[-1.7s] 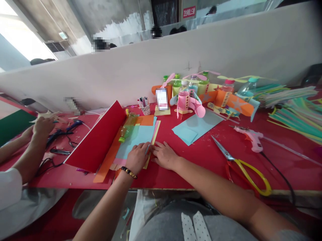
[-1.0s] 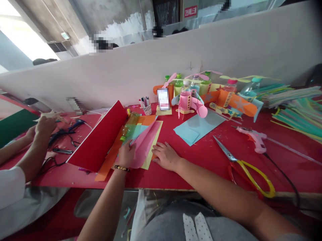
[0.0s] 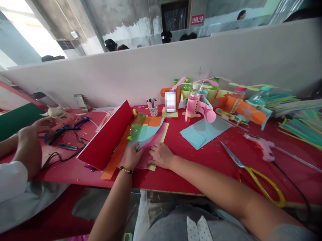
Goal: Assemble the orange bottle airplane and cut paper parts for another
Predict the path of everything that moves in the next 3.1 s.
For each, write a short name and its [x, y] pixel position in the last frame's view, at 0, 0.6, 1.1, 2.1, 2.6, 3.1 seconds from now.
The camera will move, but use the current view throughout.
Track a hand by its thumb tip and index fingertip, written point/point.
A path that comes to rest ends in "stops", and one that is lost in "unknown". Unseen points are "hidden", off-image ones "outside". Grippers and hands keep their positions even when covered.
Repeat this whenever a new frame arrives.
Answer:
pink paper sheet: [155, 139] [150, 142] [151, 142] [159, 133] [212, 173] [220, 189]
stack of blue and pink paper sheets: [147, 136] [139, 132] [140, 132] [141, 134] [147, 142] [141, 142]
left hand: [146, 150]/[146, 145] [130, 142]/[127, 140] [127, 140]/[126, 141] [127, 140]/[127, 142] [169, 155]/[170, 146] [163, 148]/[163, 139]
right hand: [148, 163]/[152, 154] [148, 163]/[151, 157] [153, 153]/[153, 156] [175, 135]/[174, 136] [258, 201]/[249, 192] [260, 220]/[251, 208]

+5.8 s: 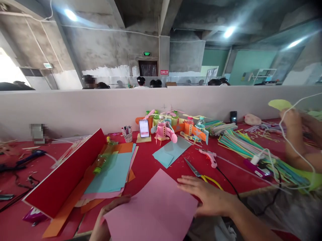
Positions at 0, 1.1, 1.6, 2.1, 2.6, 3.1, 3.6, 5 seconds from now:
pink paper sheet: [155, 209] [157, 187] [157, 187] [156, 188] [157, 182] [150, 185] [160, 176] [161, 171]
right hand: [195, 212]/[178, 187] [185, 200]/[182, 199] [187, 201]/[181, 197] [184, 201]/[182, 199] [183, 202]/[179, 195] [188, 191]/[177, 181] [190, 194]/[179, 189] [179, 184]/[183, 187]

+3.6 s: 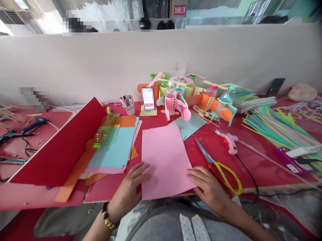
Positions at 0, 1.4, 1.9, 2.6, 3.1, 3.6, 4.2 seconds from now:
pink paper sheet: [165, 159] [166, 154] stops
left hand: [143, 183]/[153, 177] [150, 177]/[149, 177] [168, 195]/[175, 182] stops
right hand: [198, 183]/[186, 176] [186, 170]/[190, 174] [186, 170]/[190, 174] [186, 170]/[190, 172] [186, 170]/[189, 171] [187, 170]/[189, 170] [176, 201]/[170, 180]

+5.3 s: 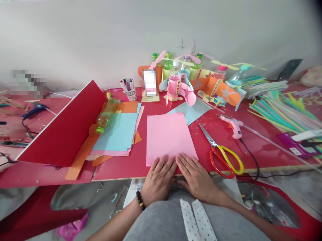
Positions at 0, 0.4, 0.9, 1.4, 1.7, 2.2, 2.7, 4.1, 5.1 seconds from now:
pink paper sheet: [169, 138] [169, 138] [169, 138] [170, 138] [170, 141] [169, 153] [171, 158] [173, 163] [167, 160]
left hand: [172, 177]/[178, 163] [173, 178]/[178, 163] [171, 178]/[175, 164] [151, 176]/[155, 165] [152, 178]/[156, 167] [141, 195]/[141, 190] [156, 191]/[155, 195] [155, 193]/[152, 200] [165, 183]/[162, 193]
right hand: [180, 178]/[176, 159] [181, 176]/[177, 160] [186, 176]/[183, 160] [189, 176]/[187, 160] [195, 177]/[192, 161] [199, 192]/[195, 175] [207, 192]/[206, 183] [199, 189]/[200, 200] [186, 190]/[188, 198]

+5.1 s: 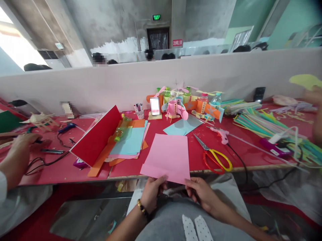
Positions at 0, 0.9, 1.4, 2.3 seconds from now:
pink paper sheet: [169, 157] [171, 160] [172, 161] [174, 167]
left hand: [167, 175]/[165, 185] [150, 178]/[151, 188] [153, 182]/[153, 194] [158, 185]/[158, 195]
right hand: [184, 179]/[187, 189] [191, 180]/[197, 192] [195, 177]/[202, 189] [194, 167]/[197, 176]

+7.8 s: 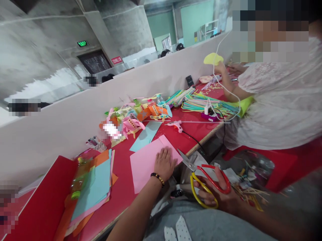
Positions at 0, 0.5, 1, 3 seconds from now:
pink paper sheet: hidden hidden [155, 165] [159, 170]
scissors with yellow and red handles: [194, 169] [189, 161] [195, 170] hidden
right hand: [215, 168]/[199, 179] [206, 160]/[196, 172] [218, 172]/[201, 187] unknown

